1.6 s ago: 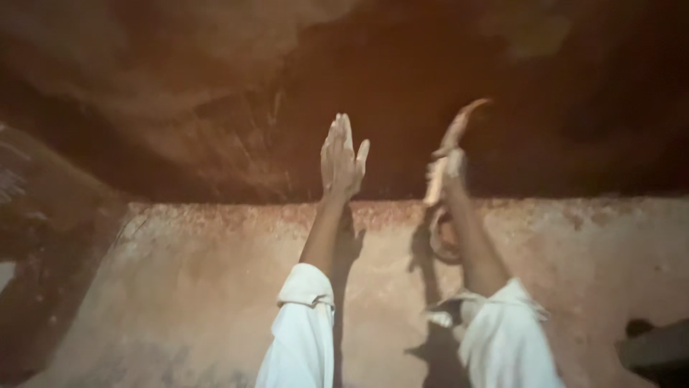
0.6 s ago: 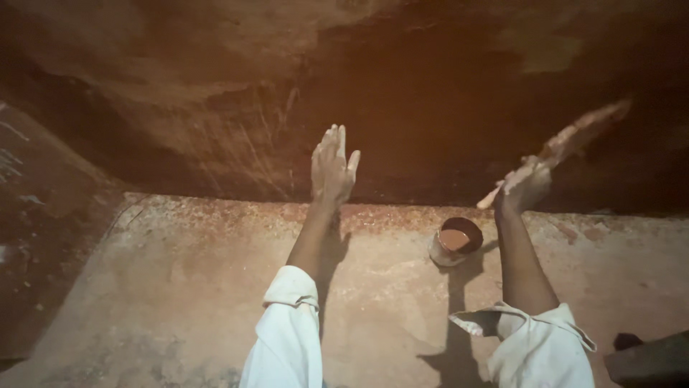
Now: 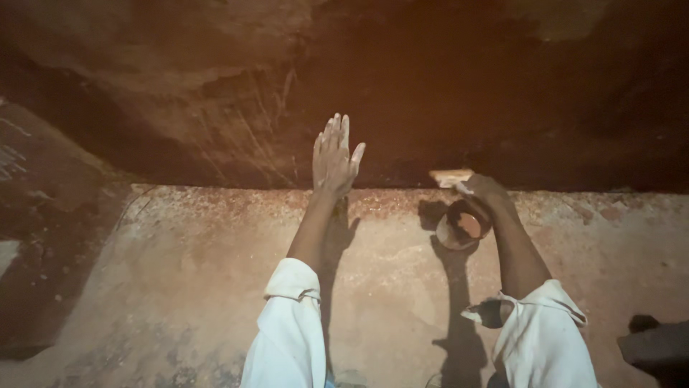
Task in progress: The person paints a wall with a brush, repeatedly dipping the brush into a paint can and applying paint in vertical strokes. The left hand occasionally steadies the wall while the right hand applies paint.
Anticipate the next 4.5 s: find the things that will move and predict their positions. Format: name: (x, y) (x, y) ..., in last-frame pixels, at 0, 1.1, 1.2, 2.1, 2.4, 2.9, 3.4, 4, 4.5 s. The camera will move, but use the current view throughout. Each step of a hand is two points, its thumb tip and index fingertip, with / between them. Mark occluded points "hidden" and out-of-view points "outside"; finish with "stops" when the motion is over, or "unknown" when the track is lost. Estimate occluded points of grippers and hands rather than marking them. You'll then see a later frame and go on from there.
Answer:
wide paintbrush with wooden handle: (456, 183) (426, 165) (423, 133) (385, 157) (374, 90) (378, 167) (489, 148) (386, 130) (480, 137)
left hand: (363, 145)/(343, 116) (359, 153)/(335, 124) (358, 154)/(335, 125) (328, 172)/(318, 136) (317, 170)/(308, 136) (337, 159)/(319, 125) (340, 156)/(319, 121) (337, 149)/(308, 116) (345, 154)/(319, 119)
right hand: (445, 182)/(449, 180) (422, 154)/(425, 164) (423, 127)/(425, 137) (371, 152)/(372, 153) (360, 107)/(371, 113) (372, 177)/(379, 172) (480, 138)/(476, 141) (388, 142)/(387, 143) (466, 133)/(461, 138)

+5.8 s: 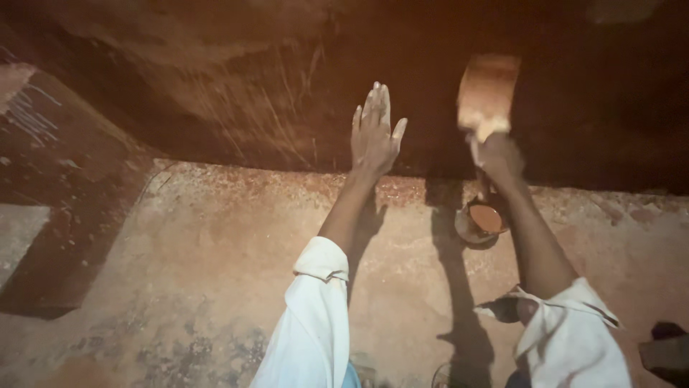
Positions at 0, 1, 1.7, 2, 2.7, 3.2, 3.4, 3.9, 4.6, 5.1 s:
wide paintbrush with wooden handle: (484, 121) (454, 107) (435, 49) (400, 80) (409, 35) (426, 163) (417, 153) (509, 121) (410, 119) (508, 83)
left hand: (404, 118)/(381, 85) (400, 118)/(382, 83) (379, 119)/(362, 84) (362, 123)/(343, 92) (351, 127)/(332, 98) (360, 128)/(341, 98) (358, 129)/(339, 98) (360, 127)/(339, 96) (346, 121)/(323, 93) (383, 125)/(364, 93)
right hand: (468, 137)/(483, 154) (441, 121)/(458, 127) (423, 64)/(429, 82) (387, 97)/(397, 116) (394, 55)/(398, 75) (411, 154)/(413, 151) (409, 158)/(408, 166) (488, 122)/(491, 116) (416, 131)/(416, 134) (487, 98)/(478, 104)

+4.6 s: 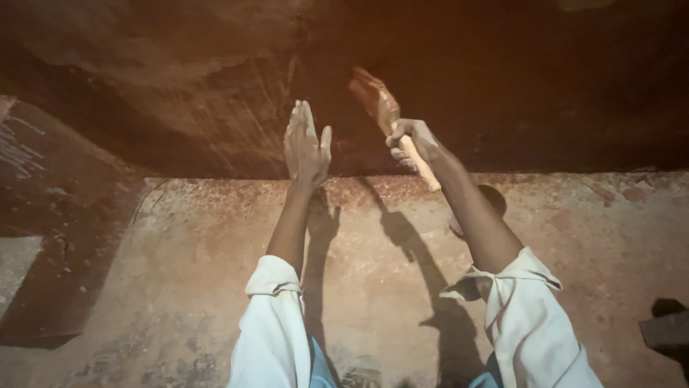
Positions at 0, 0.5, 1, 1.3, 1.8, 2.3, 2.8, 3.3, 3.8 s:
wide paintbrush with wooden handle: (392, 122) (486, 78) (435, 150) (460, 36) (398, 163) (384, 56) (414, 175) (536, 65) (495, 169)
left hand: (328, 129)/(303, 103) (365, 130)/(343, 100) (365, 128)/(343, 98) (371, 129)/(352, 97) (363, 128)/(344, 96) (341, 130)/(321, 101) (327, 131)/(301, 107) (357, 134)/(336, 107) (356, 136)/(334, 109)
right hand: (399, 133)/(399, 136) (466, 95)/(458, 101) (433, 147)/(430, 152) (440, 56)/(444, 74) (389, 147)/(389, 157) (368, 81)/(378, 96) (413, 177)/(417, 181) (517, 95)/(518, 103) (485, 170)/(496, 180)

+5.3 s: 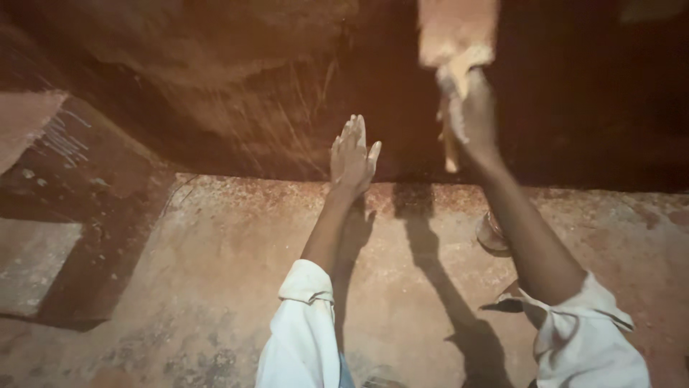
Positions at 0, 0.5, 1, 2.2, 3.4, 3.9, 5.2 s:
wide paintbrush with wooden handle: (458, 58) (402, 160) (531, 146) (472, 117) (430, 139) (510, 143) (473, 66)
left hand: (378, 143)/(357, 115) (359, 148)/(336, 123) (367, 142)/(346, 118) (352, 144)/(335, 116) (360, 144)/(342, 114) (424, 135)/(402, 100) (410, 140)/(395, 107)
right hand: (446, 82)/(444, 98) (393, 174)/(393, 179) (508, 139)/(501, 139) (455, 136)/(456, 138) (437, 153)/(435, 160) (498, 155)/(513, 168) (450, 100)/(472, 98)

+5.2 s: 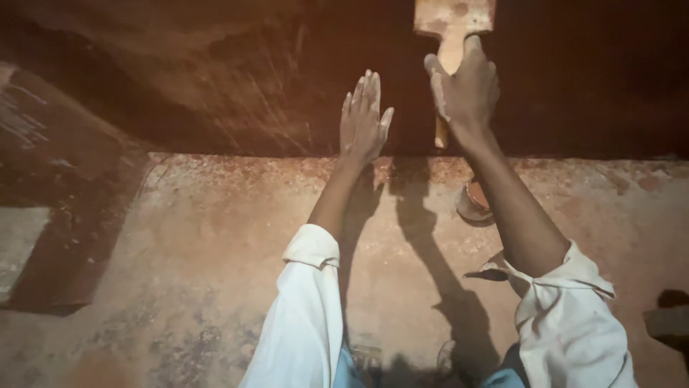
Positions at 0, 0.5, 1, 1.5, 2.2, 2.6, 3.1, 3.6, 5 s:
wide paintbrush with wooden handle: (453, 27) (402, 149) (401, 29) (388, 134) (383, 108) (366, 104) (462, 117) (380, 121) (429, 105)
left hand: (391, 111)/(374, 76) (379, 102)/(356, 72) (353, 101)/(329, 74) (339, 103)/(307, 82) (391, 105)/(404, 121) (372, 100)/(385, 118) (457, 125)/(454, 140) (392, 117)/(399, 130) (424, 115)/(432, 120)
right hand: (430, 65)/(452, 63) (396, 148)/(405, 153) (381, 63)/(398, 64) (385, 140)/(387, 149) (404, 114)/(402, 128) (475, 73)/(478, 96) (502, 82)/(501, 101) (481, 84)/(480, 105) (453, 75)/(461, 43)

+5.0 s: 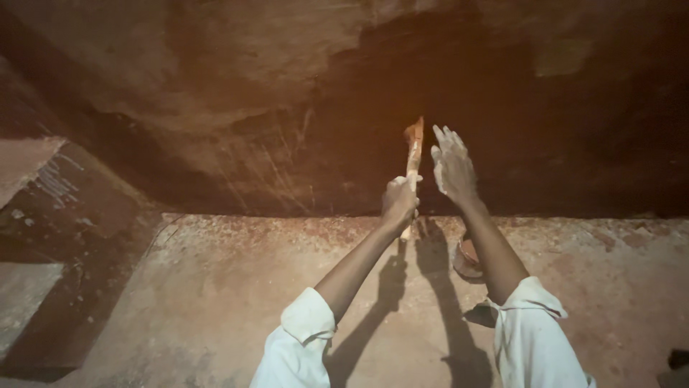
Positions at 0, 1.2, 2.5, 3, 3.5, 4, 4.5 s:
wide paintbrush with wooden handle: (413, 168) (344, 164) (420, 165) (360, 161) (403, 135) (425, 180) (436, 147)
left hand: (409, 176)/(417, 181) (355, 165)/(365, 177) (420, 173)/(423, 182) (370, 169)/(380, 179) (399, 164)/(404, 157) (396, 154)/(379, 125) (390, 156)/(377, 125)
right hand: (431, 145)/(436, 121) (453, 163)/(454, 123) (469, 165)/(481, 129) (465, 162)/(482, 132) (413, 156)/(398, 163) (426, 189)/(418, 194) (441, 153)/(430, 158)

